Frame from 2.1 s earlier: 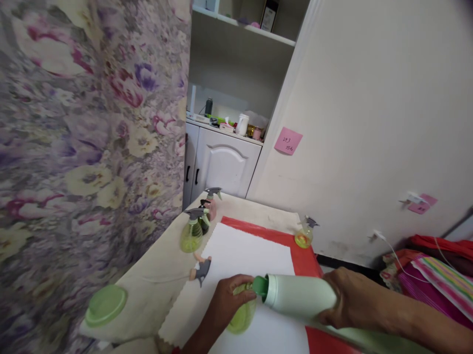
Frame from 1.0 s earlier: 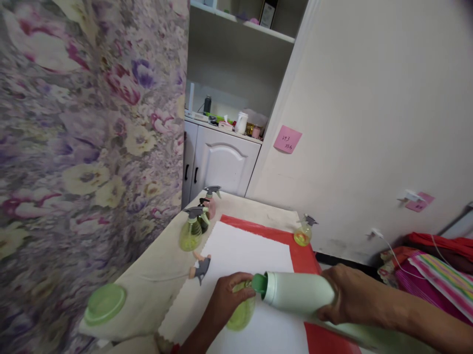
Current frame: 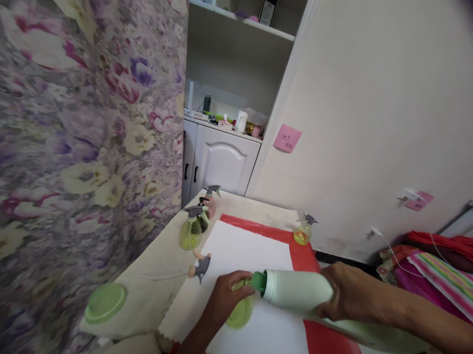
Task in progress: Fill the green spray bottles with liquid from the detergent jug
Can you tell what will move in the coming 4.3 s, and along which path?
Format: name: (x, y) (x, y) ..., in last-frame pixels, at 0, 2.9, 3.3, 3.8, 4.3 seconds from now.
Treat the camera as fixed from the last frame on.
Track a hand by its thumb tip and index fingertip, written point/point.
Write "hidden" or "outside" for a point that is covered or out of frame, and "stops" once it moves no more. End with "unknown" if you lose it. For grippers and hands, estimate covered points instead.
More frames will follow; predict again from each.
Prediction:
pale green detergent jug: (297, 293) (256, 232) stops
translucent yellow-green spray bottle: (239, 305) (240, 297) (246, 303) (268, 315) (264, 316)
left hand: (253, 290)/(255, 280) (239, 320)/(240, 274) (224, 279)/(230, 270) (194, 274)/(196, 266) (194, 273)/(201, 270)

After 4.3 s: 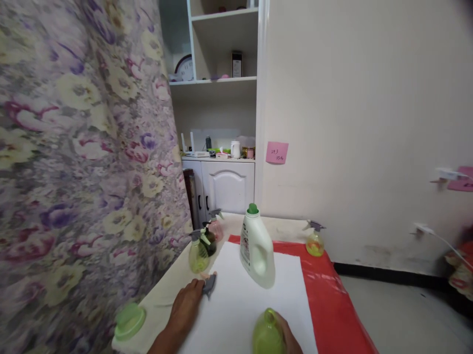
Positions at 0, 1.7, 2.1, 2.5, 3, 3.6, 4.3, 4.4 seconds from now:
translucent yellow-green spray bottle: (268, 335) (273, 341) (273, 345) (272, 349) outside outside outside outside
gray and pink spray head with tube: (208, 284) (262, 293) (256, 296) (259, 300) (257, 301) (247, 300) (258, 296) (262, 298)
left hand: (200, 292)/(208, 289) (275, 314)/(270, 300) (272, 317)/(263, 302) (276, 322)/(267, 307) (273, 323)/(266, 309) (264, 316)/(255, 313) (269, 319)/(268, 304) (270, 320)/(270, 305)
right hand: (273, 330)/(269, 313) outside/(271, 313) unknown

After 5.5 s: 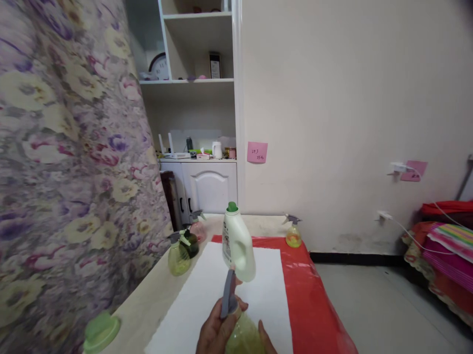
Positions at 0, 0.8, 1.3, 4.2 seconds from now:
translucent yellow-green spray bottle: (244, 337) (243, 337) (243, 337) (293, 245)
gray and pink spray head with tube: (229, 291) (225, 293) (226, 290) (294, 225)

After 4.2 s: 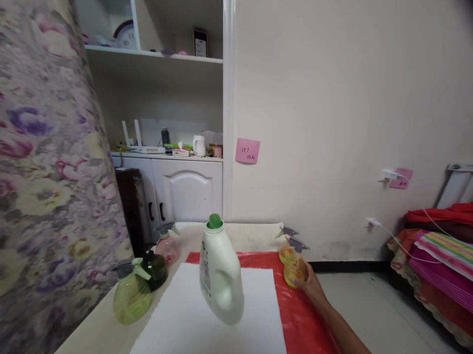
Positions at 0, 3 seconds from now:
right hand: (293, 278)/(298, 260) (265, 346)/(263, 337)

